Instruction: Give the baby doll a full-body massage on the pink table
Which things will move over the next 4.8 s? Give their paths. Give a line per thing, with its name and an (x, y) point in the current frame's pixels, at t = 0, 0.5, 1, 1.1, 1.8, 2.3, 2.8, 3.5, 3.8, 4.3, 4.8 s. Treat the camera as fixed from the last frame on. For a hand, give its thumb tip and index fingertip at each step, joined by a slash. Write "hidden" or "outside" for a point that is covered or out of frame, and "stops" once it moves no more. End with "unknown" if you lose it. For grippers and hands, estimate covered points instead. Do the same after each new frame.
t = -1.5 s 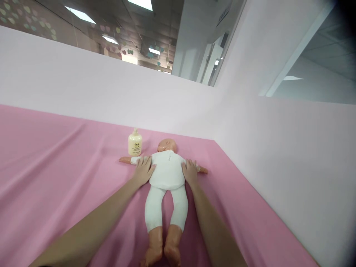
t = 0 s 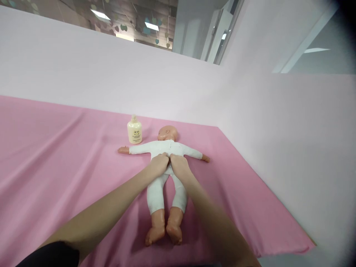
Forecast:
left hand: (170, 161)/(169, 164) (168, 154)/(168, 153) (172, 152)/(170, 149) (168, 150)/(168, 150) (169, 162)/(167, 156) (163, 165)/(165, 161) (166, 151)/(163, 153) (166, 149)/(165, 152) (168, 160)/(164, 154) (163, 173)/(168, 168) (169, 159)/(168, 161)

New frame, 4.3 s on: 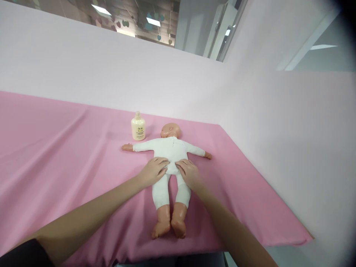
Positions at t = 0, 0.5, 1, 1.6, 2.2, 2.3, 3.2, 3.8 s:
left hand: (166, 168)/(171, 164) (172, 156)/(171, 157) (172, 151)/(171, 148) (173, 147)/(170, 142) (169, 162)/(170, 154) (165, 166)/(169, 159) (167, 148)/(168, 145) (170, 145)/(167, 145)
right hand: (179, 167)/(174, 165) (175, 155)/(174, 157) (175, 151)/(174, 148) (175, 147)/(176, 144) (177, 161)/(176, 152) (181, 162)/(178, 155) (178, 147)/(179, 148) (176, 145)/(178, 148)

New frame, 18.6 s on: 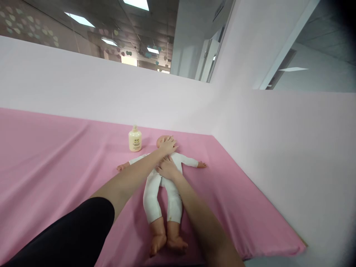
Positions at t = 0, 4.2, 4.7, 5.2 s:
left hand: (177, 146)/(177, 141) (162, 140)/(160, 136) (162, 141)/(165, 136) (162, 140)/(159, 136)

